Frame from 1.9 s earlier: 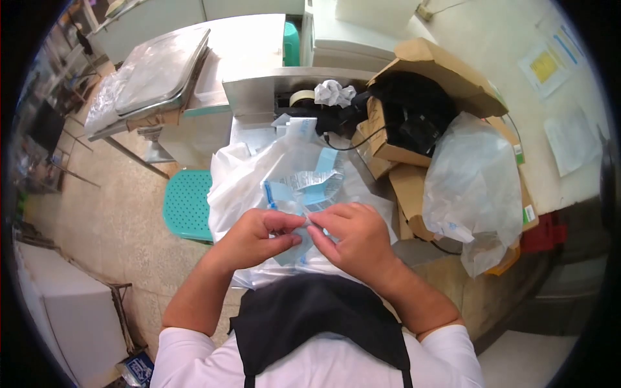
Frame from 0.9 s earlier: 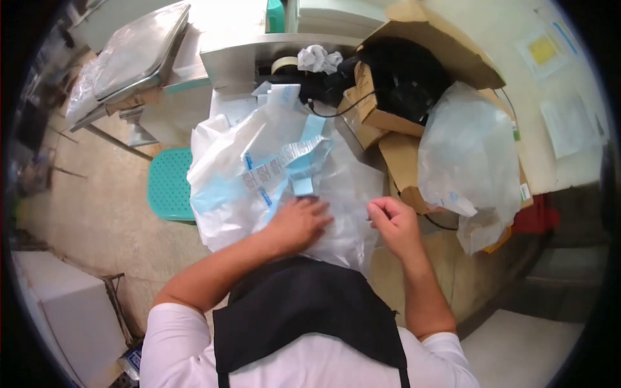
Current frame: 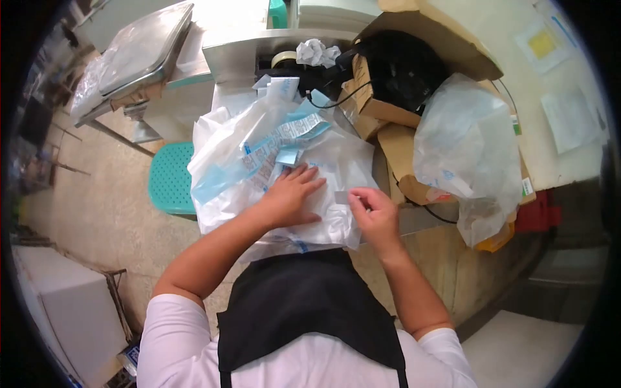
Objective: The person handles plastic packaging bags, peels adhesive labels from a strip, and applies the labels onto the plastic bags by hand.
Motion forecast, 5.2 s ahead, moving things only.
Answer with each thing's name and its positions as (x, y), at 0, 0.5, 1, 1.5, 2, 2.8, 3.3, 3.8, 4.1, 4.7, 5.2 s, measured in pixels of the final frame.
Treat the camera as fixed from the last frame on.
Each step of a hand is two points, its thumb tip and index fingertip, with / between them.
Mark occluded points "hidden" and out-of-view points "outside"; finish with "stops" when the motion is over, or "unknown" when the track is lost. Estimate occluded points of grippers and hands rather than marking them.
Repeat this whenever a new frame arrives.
blue-backed label strip: (281, 141) (281, 141) (281, 141) (281, 141) (281, 141) (269, 138) (263, 149) stops
translucent plastic bag: (332, 184) (332, 184) (332, 184) (332, 184) (332, 184) (325, 208) (336, 226) (318, 216) (366, 183) (353, 185) (339, 176)
small printed adhesive label: (345, 196) (315, 198) (307, 202) (312, 203) (321, 202) (357, 212) (351, 234) (331, 246) (403, 192) hidden hidden
left hand: (314, 220)/(323, 181) (294, 223)/(298, 182) (294, 223)/(297, 183) (294, 223)/(296, 185) (307, 234)/(310, 202) (299, 189)/(288, 165) (294, 148)/(330, 179) (307, 177)/(322, 159) (311, 232)/(354, 191) (285, 152)/(355, 168) (266, 143)/(344, 154)
right hand: (352, 198)/(352, 192) (321, 200)/(323, 199) (310, 210)/(315, 209) (319, 217)/(317, 208) (326, 212)/(334, 192) (370, 211)/(370, 210) (366, 247)/(369, 241) (359, 253)/(354, 242) (370, 208)/(352, 194) (317, 178)/(352, 125) (291, 206)/(322, 136)

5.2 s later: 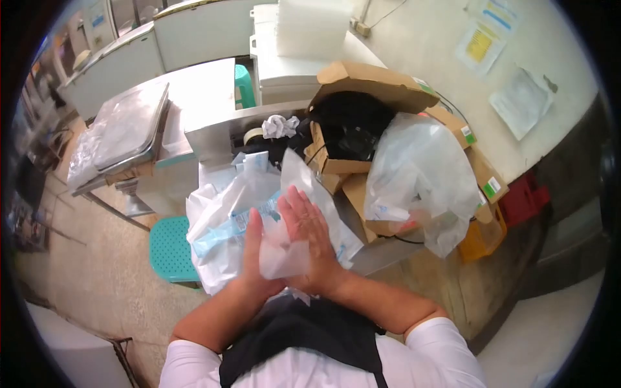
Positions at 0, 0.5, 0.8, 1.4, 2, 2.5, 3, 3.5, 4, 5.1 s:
blue-backed label strip: (236, 227) (236, 227) (236, 227) (236, 227) (236, 227) (236, 227) (236, 227) (255, 214) (279, 245) (275, 243)
translucent plastic bag: (301, 228) (344, 263) (375, 270) (421, 270) (438, 161) (437, 160) (416, 174) stops
left hand: (249, 213)/(308, 211) (328, 229)/(328, 234) (379, 230)/(369, 247) (418, 278)/(410, 251) (449, 173)/(455, 173) (409, 166)/(413, 153) (299, 161)/(299, 147) (238, 243)/(238, 235) (280, 230)/(274, 238) (267, 267)/(274, 248)
right hand: (274, 256)/(286, 202) (368, 235)/(360, 217) (384, 273)/(377, 252) (430, 271)/(420, 245) (405, 182)/(408, 162) (431, 183)/(435, 167) (350, 268)/(344, 252) (304, 263)/(301, 253) (292, 236)/(289, 241) (303, 207)/(297, 212)

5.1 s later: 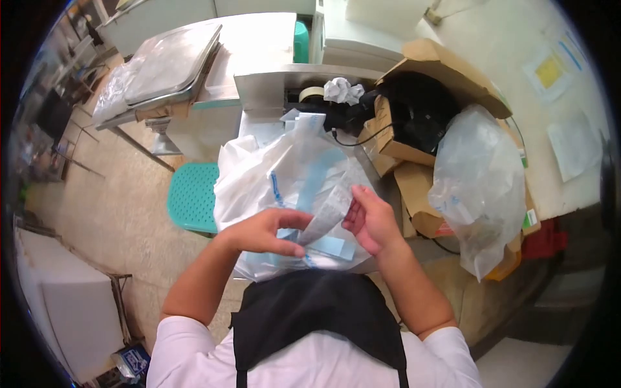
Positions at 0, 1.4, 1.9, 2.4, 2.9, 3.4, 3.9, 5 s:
blue-backed label strip: (320, 221) (305, 201) (308, 202) (319, 172) (288, 212) (309, 191) (313, 189) (302, 193)
small printed adhesive label: hidden hidden hidden hidden (281, 206) (295, 219) (304, 214) (367, 193)
left hand: (303, 244)/(313, 224) (305, 205)/(314, 182) (315, 190)/(309, 194) (288, 228)/(307, 226) (279, 237)/(301, 216) (296, 241)/(311, 233) (300, 221)/(304, 220) (259, 208)/(268, 188)
right hand: (357, 187)/(348, 189) (311, 226)/(329, 172) (298, 243)/(295, 227) (349, 113)/(343, 103) (309, 193)/(307, 180) (308, 230)/(306, 216) (314, 225)/(312, 210) (375, 201)/(373, 195)

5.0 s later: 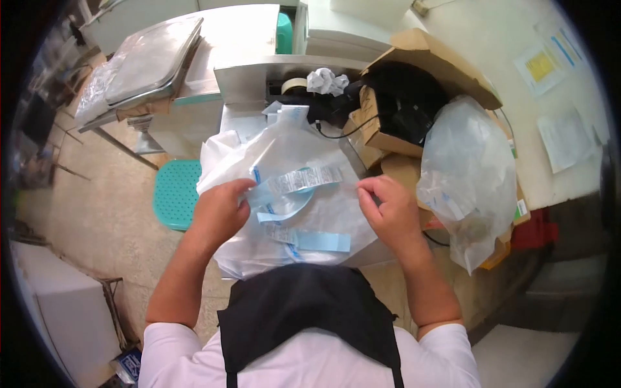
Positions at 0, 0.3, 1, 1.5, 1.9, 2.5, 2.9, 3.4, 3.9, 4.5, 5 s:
blue-backed label strip: (286, 189) (293, 190) (293, 190) (293, 190) (293, 190) (293, 190) (293, 190) (293, 190) (293, 190) (283, 177) (276, 167)
translucent plastic bag: (332, 209) (332, 209) (332, 209) (332, 209) (332, 209) (335, 206) (334, 205) (343, 198) (353, 214) (365, 210) (395, 269)
small printed adhesive label: (354, 187) (347, 208) (332, 220) (332, 220) (332, 220) (330, 221) (330, 220) (337, 214) (345, 206) hidden hidden
left hand: (243, 206)/(251, 185) (286, 224)/(304, 196) (307, 246)/(322, 224) (309, 253)/(324, 225) (309, 254)/(323, 226) (312, 216)/(318, 185) (294, 214)/(296, 184) (341, 237)/(348, 215) (332, 223)/(337, 203) (316, 228)/(319, 175) (311, 203)/(316, 174)
right hand: (362, 195)/(360, 189) (351, 213)/(351, 208) (339, 232)/(339, 229) (350, 226)/(342, 214) (346, 236)/(338, 228) (348, 226)/(351, 220) (354, 226)/(361, 219) (356, 217)/(361, 215) (377, 193)/(366, 191) (380, 235)/(370, 228) (451, 303)/(441, 287)

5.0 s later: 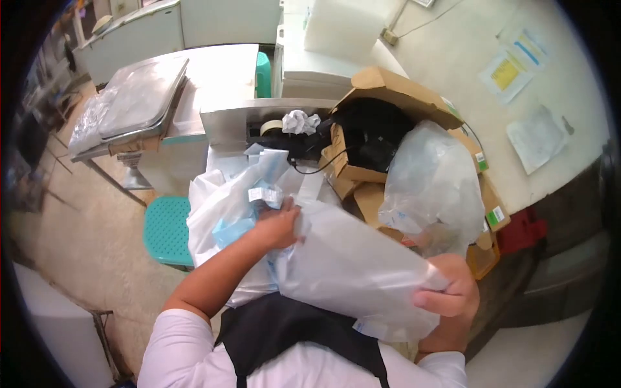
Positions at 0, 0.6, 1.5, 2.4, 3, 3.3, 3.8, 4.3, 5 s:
blue-backed label strip: (258, 202) (224, 227) (224, 227) (224, 227) (224, 227) (224, 227) (224, 227) (262, 235) (268, 239)
translucent plastic bag: (354, 272) (326, 256) (299, 227) (425, 218) (441, 181) (448, 185) (428, 196) stops
left hand: (292, 234)/(295, 207) (286, 225)/(291, 226) (243, 210)/(241, 215) (402, 211)/(407, 199) (421, 239)/(412, 233) (430, 183)/(420, 185) (317, 192)/(317, 183) (258, 264)/(258, 270) (262, 245)/(263, 250)
right hand: (420, 303)/(410, 291) (381, 243)/(381, 233) (382, 205)/(368, 194) (435, 230)/(433, 217) (438, 153)/(443, 145) (428, 199)/(434, 184) (326, 273)/(326, 263) (277, 262)/(274, 254) (299, 247)/(297, 233)

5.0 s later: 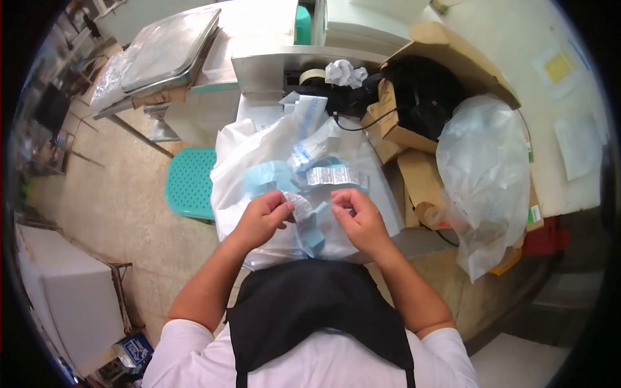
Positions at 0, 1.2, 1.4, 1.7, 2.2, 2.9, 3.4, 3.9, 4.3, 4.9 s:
blue-backed label strip: (299, 199) (303, 187) (306, 184) (316, 189) (319, 187) (314, 195) (317, 190) stops
small printed adhesive label: hidden hidden hidden hidden (320, 211) (360, 193) (364, 208) (350, 219) stops
left hand: (291, 205)/(292, 210) (270, 187)/(262, 175) (284, 196)/(276, 183) (299, 207)/(299, 201) (314, 227)/(318, 216) (280, 216)/(287, 201) (331, 250)/(323, 243) (321, 241)/(316, 235) (332, 245)/(339, 231) (328, 248)/(333, 243)
right hand: (332, 212)/(331, 196) (342, 229)/(341, 224) (335, 242)/(338, 232) (329, 213)/(334, 207) (326, 217)/(328, 209) (363, 200)/(363, 196) (368, 211)/(368, 207) (355, 230)/(355, 227) (358, 235)/(353, 227) (361, 243)/(350, 232)

